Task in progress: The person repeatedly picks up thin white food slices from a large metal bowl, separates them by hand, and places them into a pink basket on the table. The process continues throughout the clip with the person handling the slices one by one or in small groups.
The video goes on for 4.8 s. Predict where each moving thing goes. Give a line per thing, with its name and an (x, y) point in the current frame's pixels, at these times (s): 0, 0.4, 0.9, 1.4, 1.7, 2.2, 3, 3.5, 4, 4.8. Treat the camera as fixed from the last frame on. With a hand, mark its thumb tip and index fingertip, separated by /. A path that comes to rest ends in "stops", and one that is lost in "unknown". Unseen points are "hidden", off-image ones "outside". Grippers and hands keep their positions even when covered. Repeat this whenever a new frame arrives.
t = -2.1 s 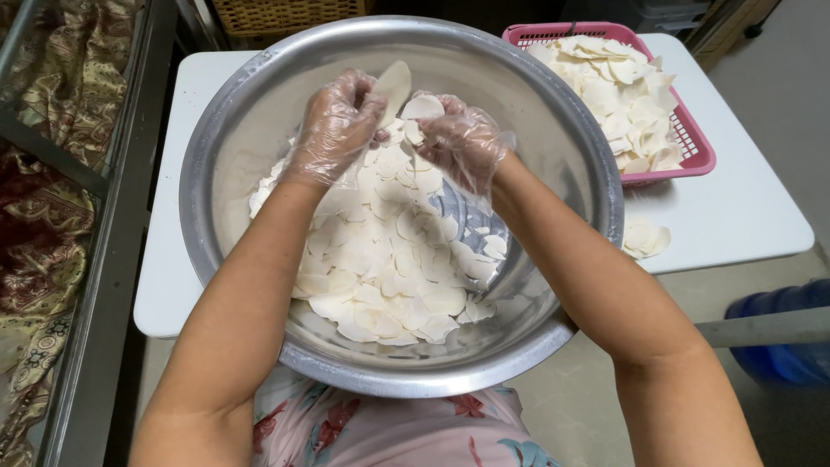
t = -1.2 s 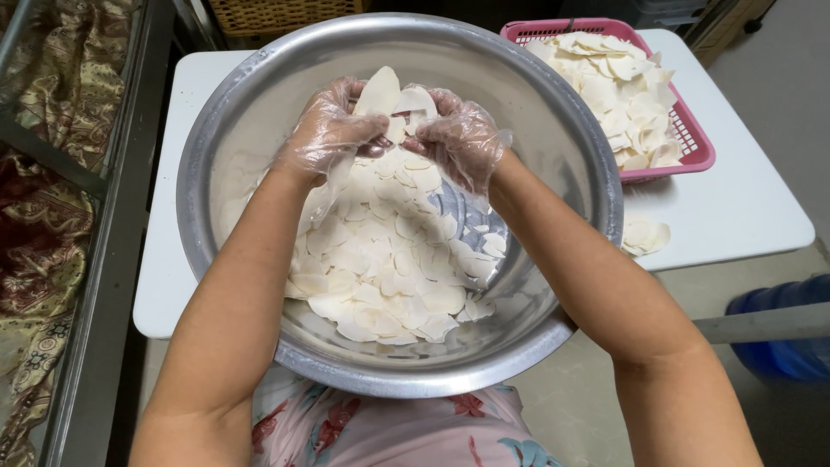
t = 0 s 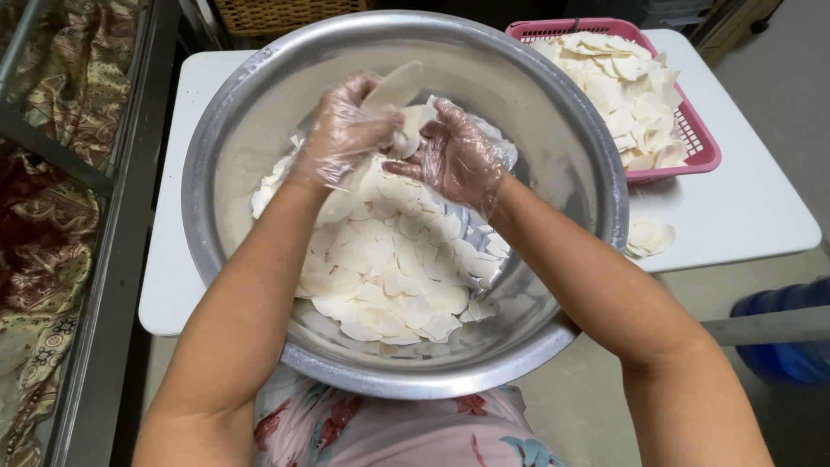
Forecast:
long oval white slice: (396, 86) (406, 103) (416, 110) (425, 99) (434, 92) (424, 98) (578, 32) hidden hidden hidden
bunch of small white slices: (411, 128) (412, 136) (414, 146) (417, 134) (421, 127) (415, 138) (582, 109) (633, 231) (626, 234) hidden
left hand: (399, 125)/(398, 104) (395, 105)/(398, 104) (398, 112)/(408, 81) (406, 133)/(400, 121) (390, 116)/(404, 115) (399, 115)/(403, 117) (341, 79)/(351, 55) (342, 83)/(354, 57) (330, 78)/(342, 54) (252, 67)/(265, 62)
right hand: (432, 103)/(404, 120) (447, 88)/(398, 102) (431, 100)/(391, 106) (452, 89)/(409, 90) (462, 84)/(416, 82) (452, 93)/(404, 91) (594, 21)/(583, 43) (644, 219)/(651, 236) (669, 196)/(666, 215) (599, 40)/(608, 47)

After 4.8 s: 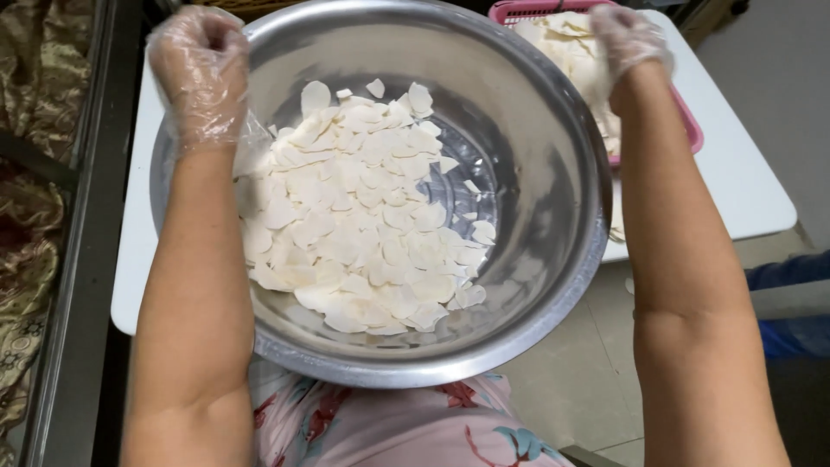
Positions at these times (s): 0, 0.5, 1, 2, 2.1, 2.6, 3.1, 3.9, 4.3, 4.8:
small white slice: hidden hidden (397, 139) (509, 78) (569, 91) hidden hidden hidden hidden hidden
left hand: (223, 45)/(237, 40) (151, 157)/(160, 133) (178, 60)/(177, 69) (346, 99)/(357, 78) (336, 94)/(350, 76) (326, 84)/(340, 76) (336, 92)/(349, 98) (340, 115)/(353, 112) (358, 131)/(362, 124) (345, 141)/(350, 132)
right hand: (588, 16)/(597, 24) (416, 161)/(407, 155) (403, 144)/(400, 142) (530, 74)/(523, 70) (592, 82)/(587, 78) (612, 196)/(604, 187) (429, 140)/(422, 132) (415, 146)/(411, 152) (394, 153)/(382, 141) (416, 179)/(406, 157)

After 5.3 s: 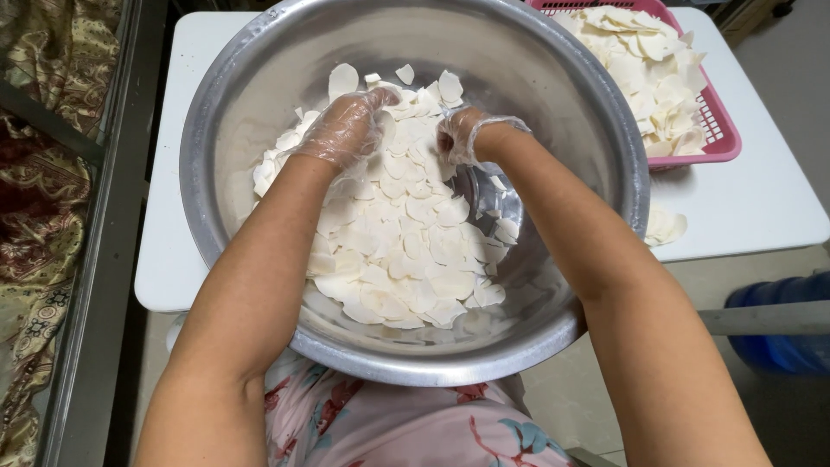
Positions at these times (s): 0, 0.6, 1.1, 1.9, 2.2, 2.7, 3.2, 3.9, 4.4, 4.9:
thin round white slice: hidden hidden (418, 155) (429, 116) (408, 97) (394, 112) (386, 107) (407, 107) (405, 102) (390, 83)
rounded white slice: hidden hidden hidden hidden hidden hidden (446, 162) (423, 120) (420, 110) (425, 101)
left hand: (377, 140)/(385, 126) (380, 143)/(389, 137) (382, 147)/(382, 151) (387, 128)/(378, 133) (369, 114)/(381, 102) (378, 121)/(388, 110) (371, 114)/(380, 102) (394, 120)/(401, 122) (396, 107)/(394, 112) (379, 77)/(378, 86)
right hand: (448, 167)/(443, 152) (448, 192)/(440, 159) (428, 169)/(425, 148) (409, 134)/(414, 130) (424, 98)/(434, 95) (435, 128)/(435, 137) (463, 166)/(441, 161) (430, 127)/(431, 124) (421, 104)/(418, 100) (428, 101)/(428, 90)

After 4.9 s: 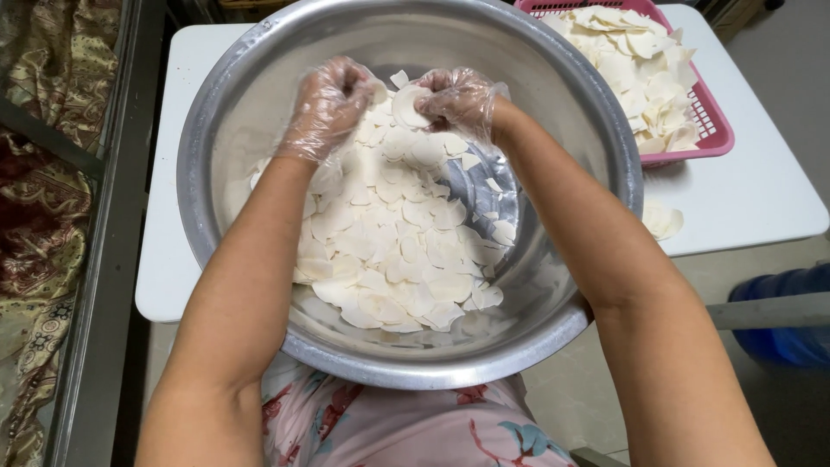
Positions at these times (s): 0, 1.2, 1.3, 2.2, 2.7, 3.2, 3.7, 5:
thin round white slice: (375, 91) (425, 110) (443, 119) hidden hidden hidden hidden hidden
left hand: (364, 85)/(363, 94) (415, 103)/(423, 115) (441, 111)/(437, 122) (383, 67)/(394, 66) (352, 69)/(361, 63) (352, 81)/(366, 75) (355, 84)/(369, 81) (402, 80)/(391, 77)
right hand: (414, 107)/(414, 96) (504, 95)/(489, 66) (453, 126)/(444, 105) (647, 185)/(634, 171) (426, 182)/(438, 185) (392, 205)/(379, 160) (386, 170)/(382, 156) (405, 78)/(390, 82)

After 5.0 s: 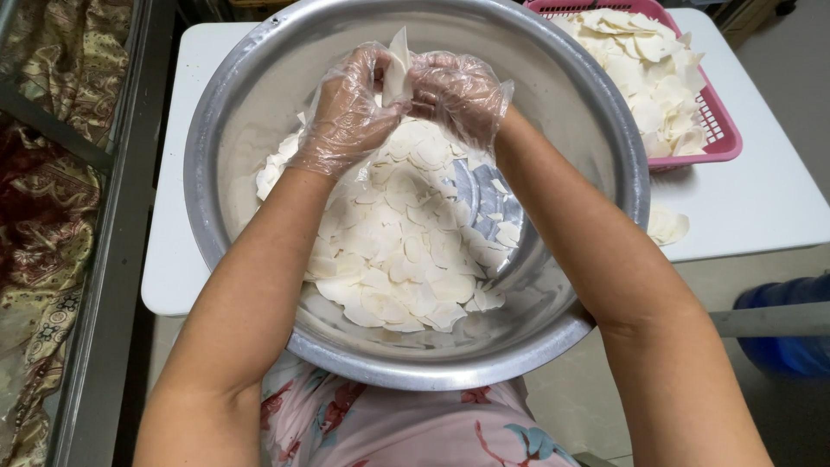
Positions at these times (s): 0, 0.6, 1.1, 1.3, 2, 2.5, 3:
stack of oval white slices: (397, 71) (401, 70) (402, 79) (401, 82) (402, 81) (404, 85) (398, 90)
left hand: (407, 79)/(396, 76) (366, 87)/(392, 52) (360, 80)/(387, 50) (362, 86)/(389, 66) (389, 94)/(389, 80) (384, 83)/(382, 67) (379, 87)/(375, 61)
right hand: (410, 77)/(395, 81) (410, 67)/(412, 67) (407, 95)/(401, 62) (409, 98)/(399, 66) (415, 93)/(411, 66) (400, 94)/(397, 56) (409, 97)/(407, 57)

